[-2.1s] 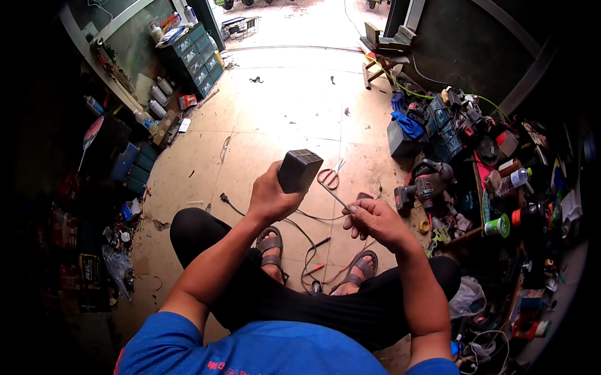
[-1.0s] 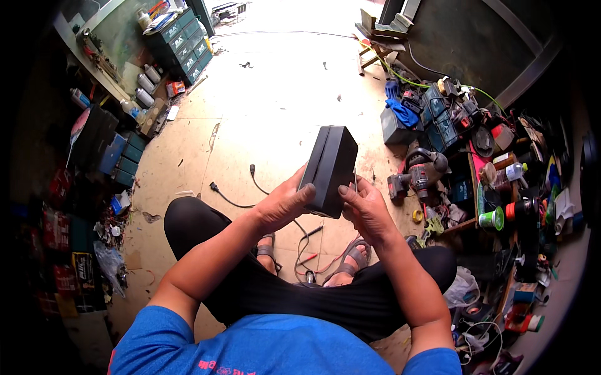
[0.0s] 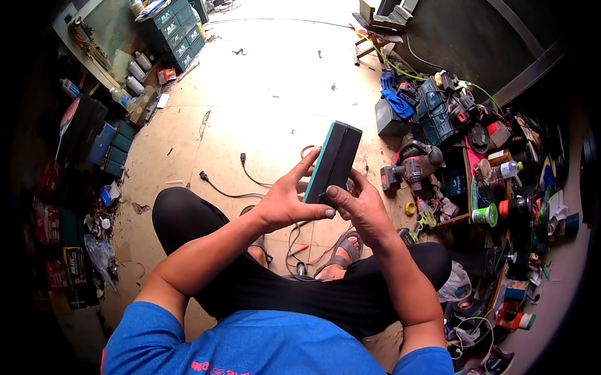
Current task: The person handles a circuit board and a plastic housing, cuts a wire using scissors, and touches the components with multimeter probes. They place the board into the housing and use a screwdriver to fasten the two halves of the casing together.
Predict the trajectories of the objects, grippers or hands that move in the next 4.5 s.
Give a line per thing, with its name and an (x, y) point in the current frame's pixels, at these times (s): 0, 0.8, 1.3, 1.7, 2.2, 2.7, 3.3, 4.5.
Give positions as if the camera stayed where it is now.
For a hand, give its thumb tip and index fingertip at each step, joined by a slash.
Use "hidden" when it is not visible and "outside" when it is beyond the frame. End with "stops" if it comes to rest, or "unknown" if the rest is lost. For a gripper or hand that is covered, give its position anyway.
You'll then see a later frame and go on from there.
black plastic charger housing with teal trim: (333, 164) (311, 149) (309, 149) (320, 164) (331, 186) (330, 161) (317, 156) (331, 152)
red-handled screwdriver: hidden (372, 161) (344, 186) (348, 188) (344, 205) (358, 173) (429, 169) (383, 226)
left hand: (333, 214)/(316, 151) (317, 187)/(296, 142) (314, 188)/(294, 140) (316, 203)/(302, 151) (316, 221)/(320, 169) (326, 196)/(317, 150) (289, 158)/(309, 164) (322, 173)/(319, 163)
right hand: (328, 190)/(338, 169) (367, 175)/(372, 152) (353, 194)/(346, 184) (356, 196)/(349, 184) (345, 206)/(350, 206) (342, 177)/(340, 168) (415, 159)/(410, 155) (375, 224)/(377, 228)

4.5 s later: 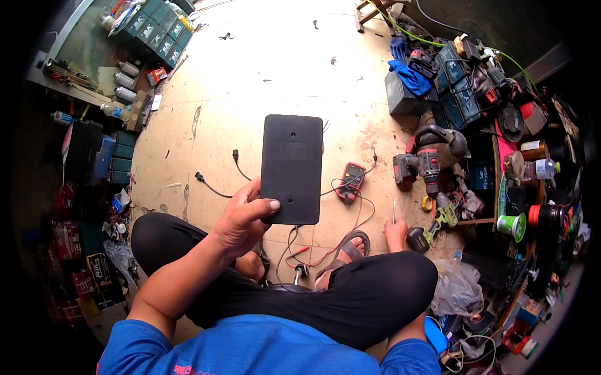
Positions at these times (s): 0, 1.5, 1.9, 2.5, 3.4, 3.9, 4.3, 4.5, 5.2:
black plastic charger housing with teal trim: (292, 169) (272, 168) (277, 168) (247, 151) (254, 151) (253, 150) (257, 148) (256, 149) (249, 146)
red-handled screwdriver: (394, 219) (306, 196) (310, 197) (328, 191) (292, 244) (294, 236) (270, 255) (265, 246) (292, 231)
left hand: (272, 206)/(282, 181) (273, 218)/(272, 174) (271, 212)/(281, 175) (248, 186)/(263, 157) (262, 199)/(257, 158) (260, 198)/(257, 157) (267, 196)/(257, 159) (271, 194)/(258, 159) (262, 190)/(243, 159)
right hand: (386, 217)/(388, 221) (290, 218)/(295, 212) (291, 209)/(299, 198) (329, 216)/(338, 168) (311, 262)/(337, 254) (309, 252)/(337, 237) (285, 261)/(274, 265) (283, 256)/(275, 248) (295, 236)/(307, 202)

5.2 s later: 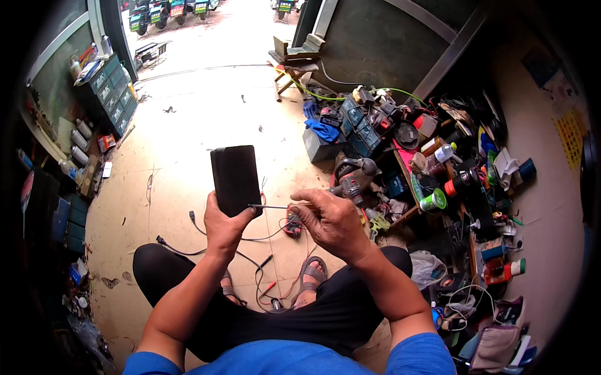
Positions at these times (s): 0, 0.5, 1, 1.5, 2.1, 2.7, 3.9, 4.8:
black plastic charger housing with teal trim: (237, 180) (233, 181) (232, 179) (228, 179) (228, 180) (228, 178) (237, 181) (248, 189)
red-handled screwdriver: (289, 208) (286, 211) (283, 210) (280, 209) (277, 210) (278, 216) (281, 218) (279, 230)
left hand: (250, 208)/(230, 192) (244, 209)/(227, 193) (242, 208)/(225, 192) (241, 207)/(222, 191) (240, 208)/(222, 191) (237, 206)/(218, 184) (244, 209)/(226, 187) (250, 217)/(237, 193)
right hand: (291, 211)/(295, 188) (290, 208)/(290, 195) (289, 207)/(291, 189) (286, 205)/(288, 191) (287, 205)/(289, 204) (287, 211)/(283, 209) (289, 226)/(288, 208) (286, 239)/(287, 233)

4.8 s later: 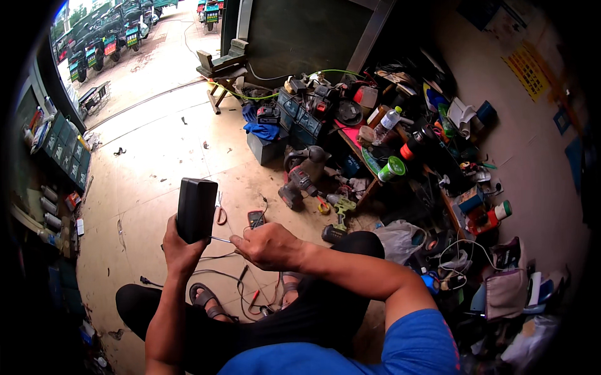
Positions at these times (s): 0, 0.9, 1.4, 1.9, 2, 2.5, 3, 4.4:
black plastic charger housing with teal trim: (196, 210) (181, 216) (185, 220) (188, 239) (190, 241) (205, 236) (190, 269) (217, 256)
red-handled screwdriver: (232, 242) (468, 167) hidden hidden hidden hidden hidden hidden
red multimeter with test leads: (256, 221) (256, 221) (256, 221) (256, 221) (256, 221) (256, 221) (258, 226) (272, 207)
left hand: (205, 236)/(188, 216) (190, 231)/(180, 225) (192, 238)/(181, 229) (193, 256)/(182, 247) (196, 256)/(185, 247) (214, 252)/(201, 247) (199, 279)/(190, 278) (223, 262)/(220, 264)
right hand: (241, 249)/(240, 243) (468, 168)/(472, 165) (473, 159)/(477, 157) (462, 158)/(467, 153) (460, 154)/(468, 145) (298, 242)/(296, 226) (267, 228)/(260, 219) (268, 235)/(275, 213)

